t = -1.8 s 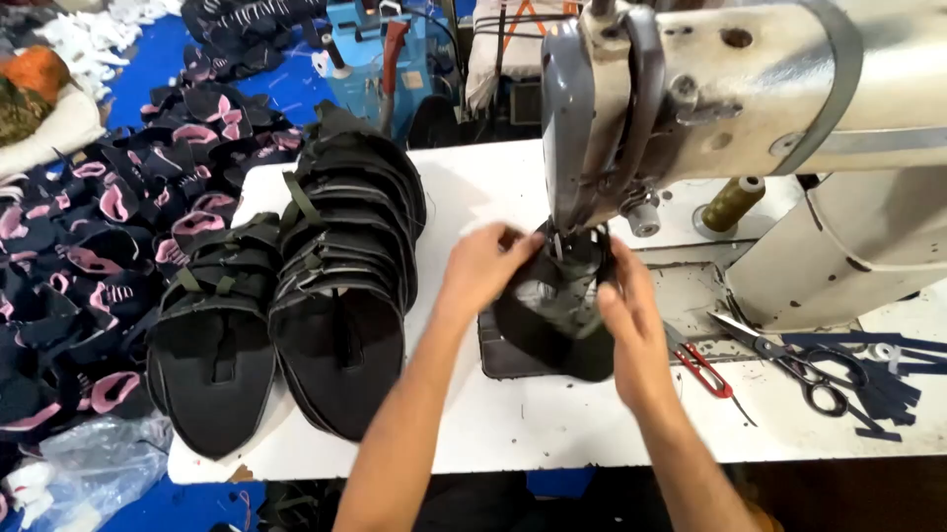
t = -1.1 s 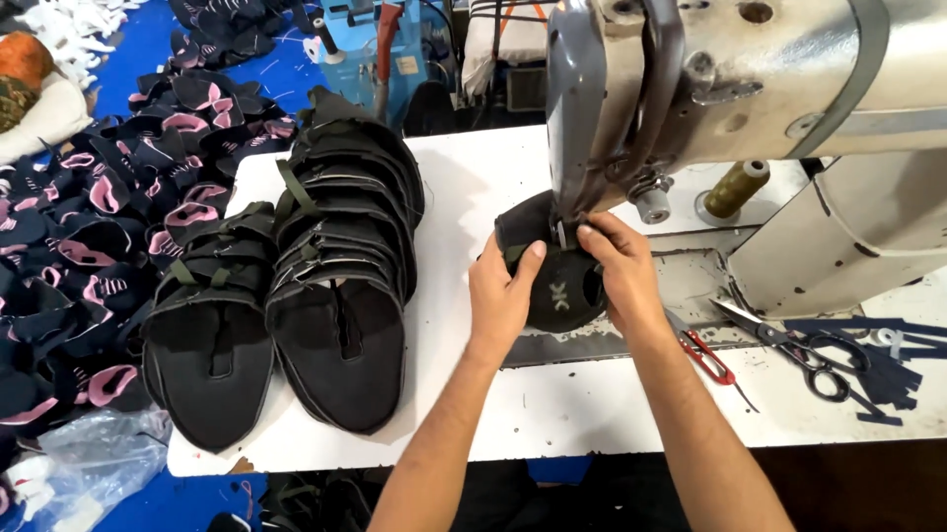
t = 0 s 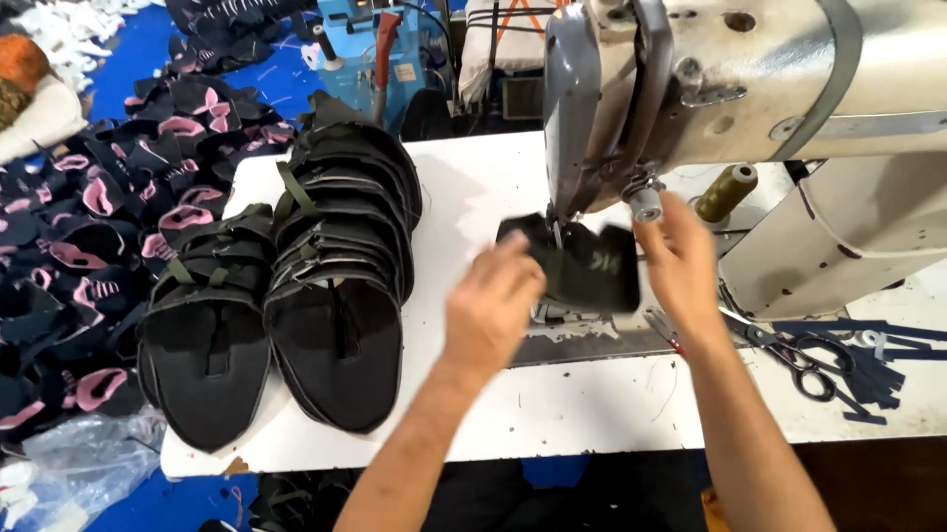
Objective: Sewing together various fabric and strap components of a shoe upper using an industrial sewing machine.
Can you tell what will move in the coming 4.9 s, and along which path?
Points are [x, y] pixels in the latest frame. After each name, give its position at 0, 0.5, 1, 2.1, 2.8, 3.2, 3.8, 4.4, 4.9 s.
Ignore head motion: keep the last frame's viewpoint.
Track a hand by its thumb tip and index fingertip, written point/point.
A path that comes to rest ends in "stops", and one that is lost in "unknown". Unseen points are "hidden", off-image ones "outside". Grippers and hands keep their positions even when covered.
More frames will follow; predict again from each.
black shoe upper with green strap: [574, 266] [568, 253] [557, 231] [552, 219] [552, 219] [552, 219] [552, 219] [552, 219] [542, 172]
black shoe upper with green strap: [336, 343] [336, 343] [336, 343] [377, 377] [483, 328] [507, 350] [576, 304] [570, 288] [571, 285]
red thread snips: [666, 332] [666, 332] [666, 332] [666, 332] [666, 332] [666, 332] hidden hidden [688, 325]
left hand: [531, 276]/[538, 282] [560, 295]/[561, 294] [550, 256]/[553, 256] [458, 356]/[447, 358] [520, 367]/[505, 342] [547, 401]/[517, 360] [571, 305]/[545, 262] [542, 226]/[540, 224] [541, 203]/[527, 171]
right hand: [636, 215]/[632, 212] [604, 303]/[581, 289] [623, 293]/[596, 257] [593, 391]/[581, 366] [582, 405]/[578, 400] [602, 414]/[594, 395] [593, 285]/[608, 262] [616, 229]/[622, 227] [688, 342]/[688, 330]

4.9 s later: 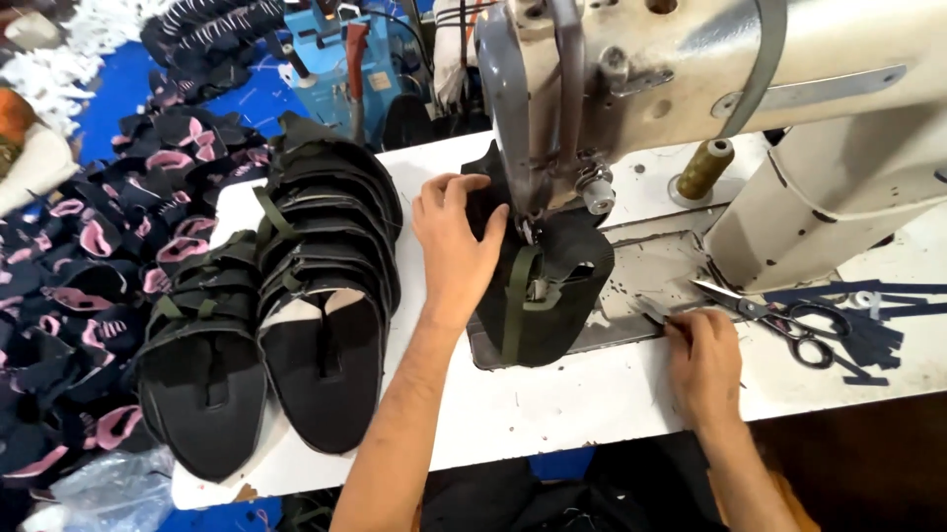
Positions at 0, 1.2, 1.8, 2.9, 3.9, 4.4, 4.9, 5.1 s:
black shoe upper with green strap: [488, 185] [438, 163] hidden hidden hidden hidden hidden hidden
red thread snips: [660, 316] [626, 286] [566, 272] [566, 272] [566, 272] [641, 272] [628, 303] [628, 303]
left hand: [502, 212]/[483, 182] [506, 256]/[495, 228] [517, 300]/[523, 297] [526, 289]/[533, 277] [517, 284]/[525, 268] [516, 218]/[512, 196] [513, 258]/[478, 283] [511, 255]/[477, 279]
right hand: [675, 330]/[673, 318] [631, 273]/[637, 267] [555, 254]/[562, 223] [554, 254]/[557, 214] [866, 265]/[900, 233] [622, 310]/[617, 280] [892, 230]/[895, 223] [881, 240]/[881, 223]

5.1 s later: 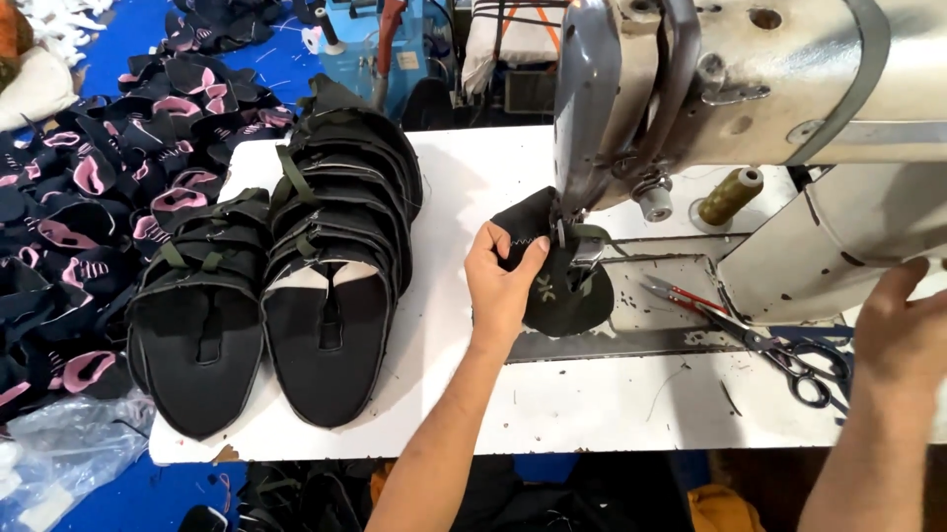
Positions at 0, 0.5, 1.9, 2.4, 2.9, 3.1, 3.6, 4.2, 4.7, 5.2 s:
black shoe upper with green strap: [556, 270] [553, 270] [567, 253] [570, 224] [520, 220] [520, 221] [524, 244] [525, 253] [528, 243] [532, 239]
left hand: [543, 241]/[504, 260] [523, 251]/[505, 254] [548, 293]/[554, 259] [548, 262]/[545, 239] [549, 281]/[539, 245] [565, 281]/[540, 247] [568, 310]/[543, 273] [461, 245]/[478, 229] [534, 266]/[535, 256] [552, 263]/[521, 266]
right hand: [902, 277]/[904, 260] [881, 285]/[935, 253] [598, 301]/[581, 257] [604, 286]/[585, 242] [821, 259]/[834, 213] [893, 273]/[943, 236] [889, 268]/outside [578, 311]/[569, 299] [562, 307]/[567, 321] [561, 306]/[563, 317]

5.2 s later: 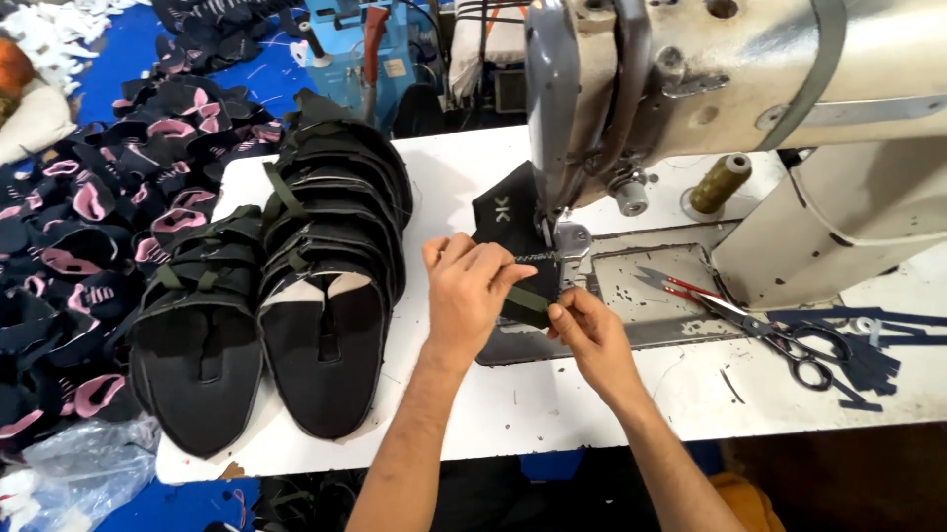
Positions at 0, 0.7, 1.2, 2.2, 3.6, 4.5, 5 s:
left hand: [536, 267]/[507, 271] [508, 256]/[509, 255] [511, 255]/[511, 252] [501, 243]/[478, 223] [495, 248]/[472, 227] [491, 254]/[468, 222] [480, 238]/[450, 207]
right hand: [553, 309]/[556, 319] [560, 307]/[558, 316] [554, 261]/[565, 225] [604, 243]/[615, 216] [862, 282]/[923, 234] [862, 288]/[927, 232] [864, 289]/[936, 230]

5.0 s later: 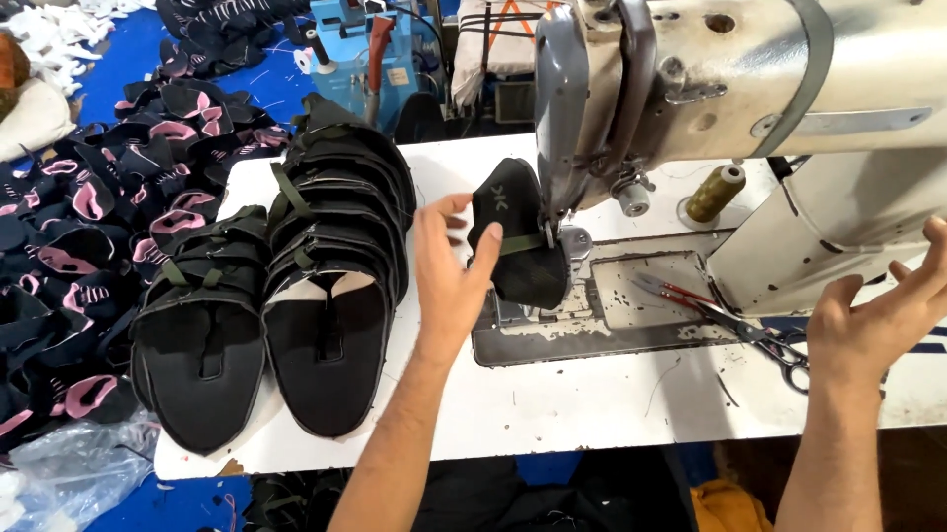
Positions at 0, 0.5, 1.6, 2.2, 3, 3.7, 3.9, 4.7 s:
black shoe upper with green strap: [518, 236] [530, 261] [541, 267] [536, 270] [551, 274] [553, 294] stops
olive green thread spool: [712, 195] [712, 195] [712, 195] [712, 195] [712, 195] [735, 182] [747, 137] outside
left hand: [496, 230]/[467, 200] [518, 216]/[517, 188] [551, 302]/[558, 290] [546, 280]/[553, 271] [545, 275]/[563, 252] [569, 401]/[563, 367] [571, 424]/[561, 390] [572, 409]/[571, 402]
right hand: [861, 291]/[932, 234] [620, 298]/[608, 285] [576, 254]/[593, 240] [572, 226]/[577, 211] [735, 210]/[752, 177] [713, 187]/[732, 148] [705, 195]/[719, 169] outside

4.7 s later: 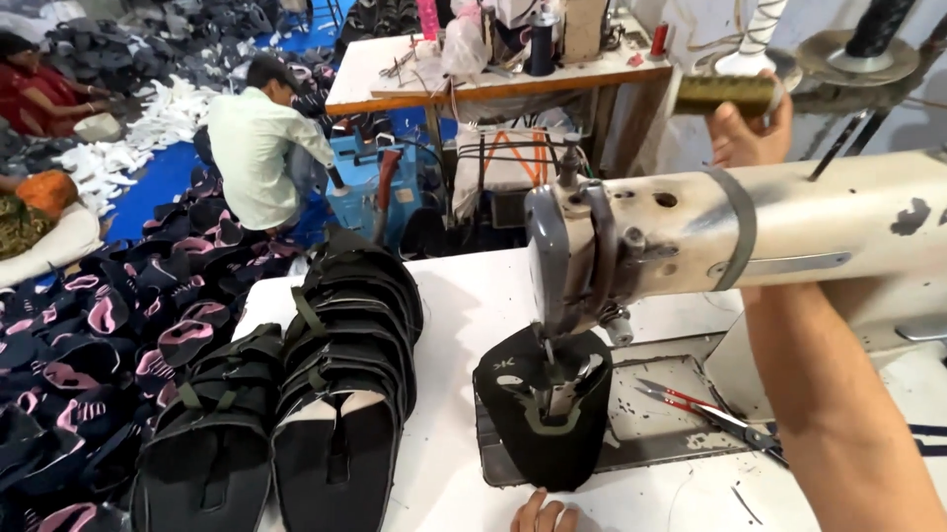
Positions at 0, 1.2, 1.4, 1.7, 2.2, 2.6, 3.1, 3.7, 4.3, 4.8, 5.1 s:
olive green thread spool: [722, 95] [755, 97] [719, 189] [673, 303] [670, 314] stops
left hand: [572, 516]/[570, 508] outside/[570, 515] outside/[569, 511] outside/[566, 517] outside/[568, 524] stops
right hand: [724, 105]/[760, 74] [773, 146]/[773, 136] [724, 210]/[726, 197] [654, 303]/[688, 288] [650, 332]/[683, 310] stops

